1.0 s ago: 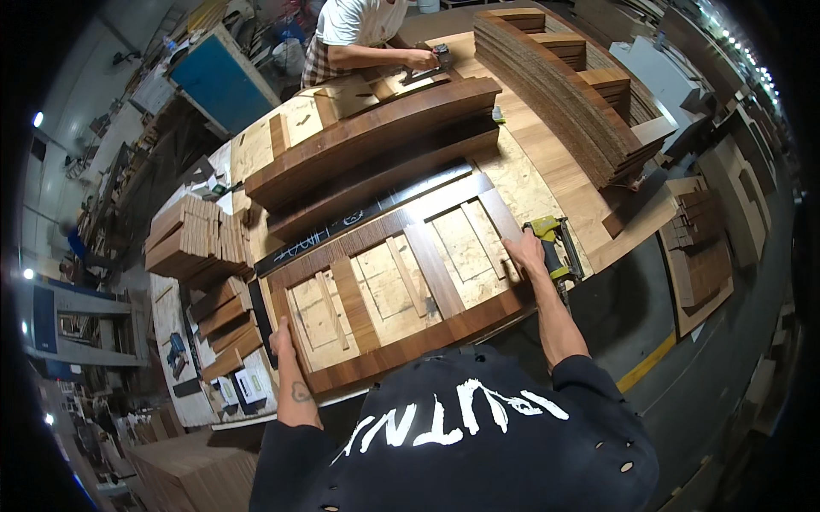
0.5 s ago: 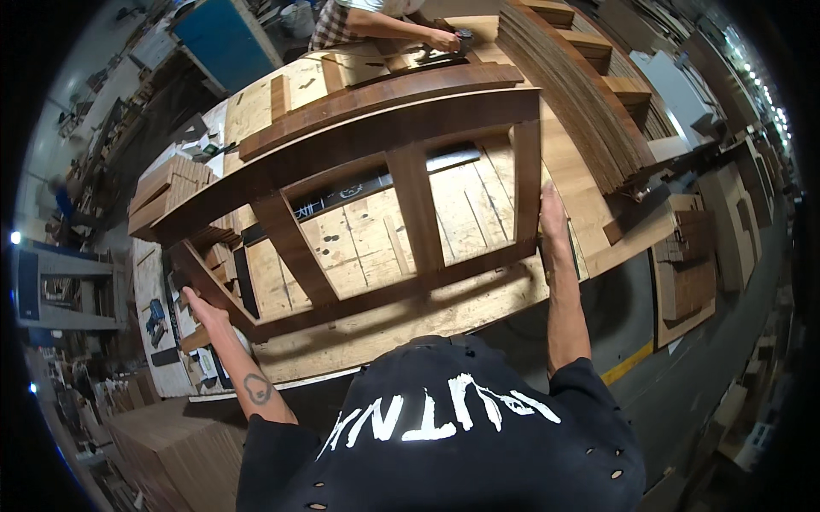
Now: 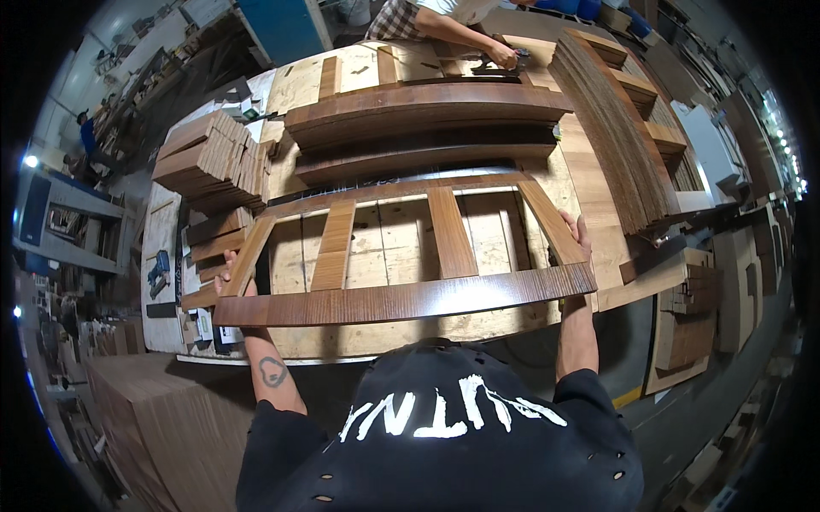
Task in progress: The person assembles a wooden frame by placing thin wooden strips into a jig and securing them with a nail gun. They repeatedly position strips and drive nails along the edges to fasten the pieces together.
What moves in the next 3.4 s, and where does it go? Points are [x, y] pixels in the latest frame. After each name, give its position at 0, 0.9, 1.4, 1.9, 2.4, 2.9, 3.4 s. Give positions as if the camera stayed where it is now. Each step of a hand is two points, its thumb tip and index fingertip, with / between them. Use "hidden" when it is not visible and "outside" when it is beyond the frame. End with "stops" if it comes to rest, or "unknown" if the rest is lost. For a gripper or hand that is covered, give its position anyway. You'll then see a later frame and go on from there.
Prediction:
brown wooden frame with three openings: [395, 250] [404, 264] [400, 260] [395, 267] [393, 260] [392, 258] [407, 261]
left hand: [213, 274]/[225, 281] [322, 337]/[327, 353] [323, 333]/[327, 350] [336, 335]/[342, 351] [341, 334]/[343, 354] [325, 317]/[331, 338] [343, 314]/[319, 320]
right hand: [585, 216]/[558, 211] [525, 258]/[541, 236] [516, 243]/[533, 226] [534, 251]/[547, 232] [534, 244]/[550, 221] [532, 246]/[550, 224] [522, 249]/[540, 231]

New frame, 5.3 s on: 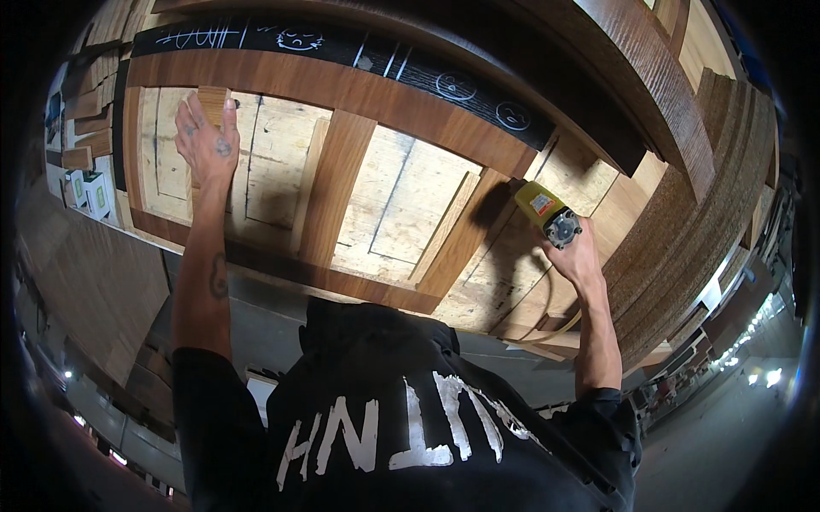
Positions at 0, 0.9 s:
right hand: [541, 235]/[546, 215] [529, 217]/[535, 206]

